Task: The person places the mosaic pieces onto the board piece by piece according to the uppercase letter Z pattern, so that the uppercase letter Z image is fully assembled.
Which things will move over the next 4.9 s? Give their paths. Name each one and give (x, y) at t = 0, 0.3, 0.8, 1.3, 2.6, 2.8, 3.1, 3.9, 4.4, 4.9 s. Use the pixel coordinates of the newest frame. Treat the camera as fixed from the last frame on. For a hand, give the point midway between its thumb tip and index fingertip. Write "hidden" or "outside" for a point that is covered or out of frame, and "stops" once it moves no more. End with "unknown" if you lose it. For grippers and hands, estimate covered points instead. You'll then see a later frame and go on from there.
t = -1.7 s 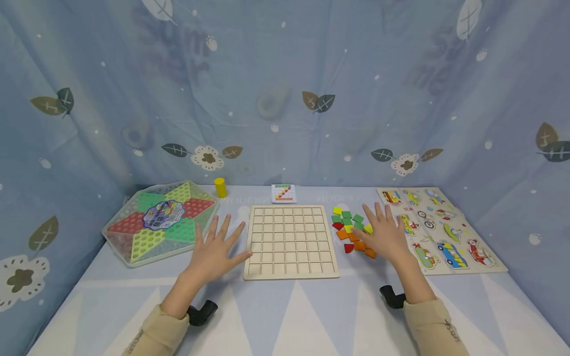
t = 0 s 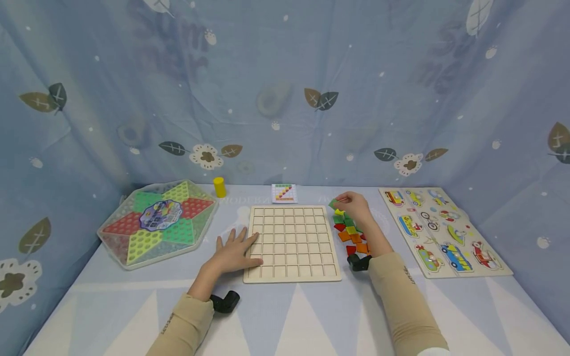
green square tile: (334, 204) (299, 203) (269, 208) stops
green square tile: (348, 215) (348, 215) (348, 215) (348, 215) (348, 215) (348, 215) (348, 214) (305, 205) (281, 209) (278, 211)
right hand: (332, 203) (297, 201) (267, 206) (266, 209) (339, 204) (346, 208) (345, 215) (304, 202) (278, 206) (277, 210)

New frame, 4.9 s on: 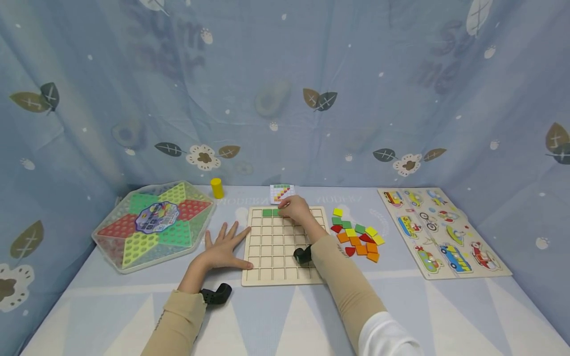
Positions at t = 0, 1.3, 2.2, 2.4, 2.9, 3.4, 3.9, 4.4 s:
green square tile: (346, 224) (346, 224) (347, 224) (341, 216) (306, 208) (289, 210) stops
right hand: (275, 211) (333, 209) (344, 223) (339, 216) (305, 205) (288, 208) (285, 211) (299, 204)

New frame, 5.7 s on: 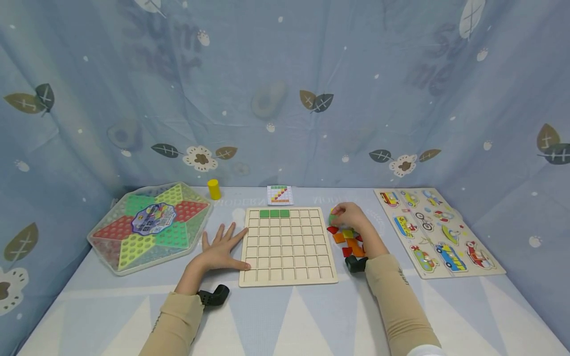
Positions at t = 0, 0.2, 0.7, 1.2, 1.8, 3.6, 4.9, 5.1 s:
green square tile: (332, 219) (324, 211) (305, 210) (296, 213) stops
green square tile: (357, 229) (357, 229) (357, 229) (357, 229) (357, 229) (356, 228) (305, 211) (304, 213)
right hand: (328, 218) (321, 210) (302, 208) (294, 210) (294, 206) (354, 227) (305, 209) (303, 211)

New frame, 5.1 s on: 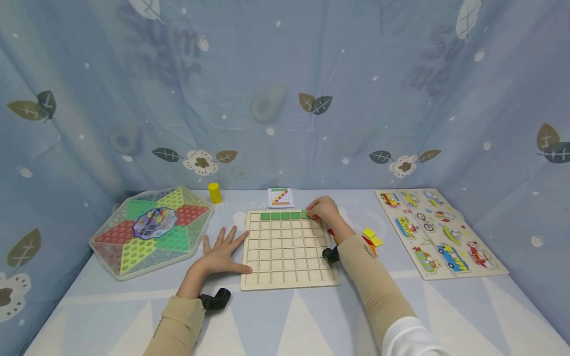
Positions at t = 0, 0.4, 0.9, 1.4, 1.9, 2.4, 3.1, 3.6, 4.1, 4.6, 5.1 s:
red quarter-circle tile: (330, 231) (330, 231) (330, 231) (330, 231) (333, 229) (325, 218) (309, 220) (305, 222) stops
right hand: (304, 212) (304, 214) (315, 203) (329, 219) (329, 232) (321, 220) (306, 216) (304, 219) (304, 220) (312, 209) (329, 205)

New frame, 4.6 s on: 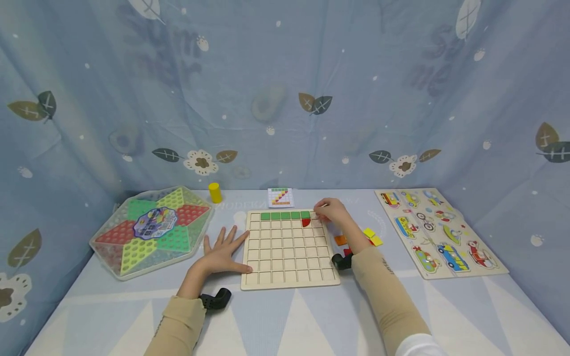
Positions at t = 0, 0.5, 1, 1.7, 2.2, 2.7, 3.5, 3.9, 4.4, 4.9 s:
yellow square tile: (336, 214) (336, 214) (335, 214) (317, 213) (306, 215) (297, 222) stops
right hand: (312, 209) (329, 205) (334, 216) (315, 210) (304, 213) (296, 219) (307, 213) (325, 212) (340, 232) (344, 254)

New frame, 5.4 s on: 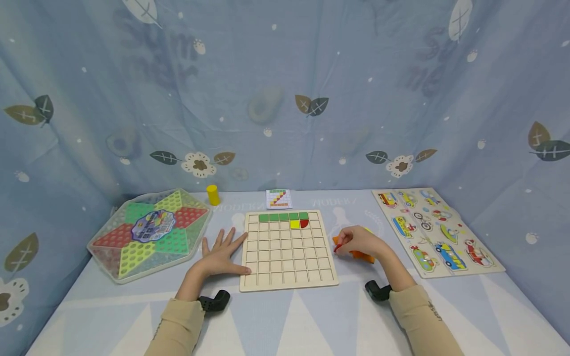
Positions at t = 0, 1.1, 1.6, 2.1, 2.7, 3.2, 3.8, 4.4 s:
red quarter-circle tile: (338, 246) (296, 232) stops
yellow square tile: (367, 233) (367, 233) (367, 233) (367, 233) (367, 233) (367, 233) (363, 234) (325, 227)
right hand: (335, 249) (294, 229) (294, 231) (302, 221) (352, 211) (363, 224) (359, 227) (321, 222)

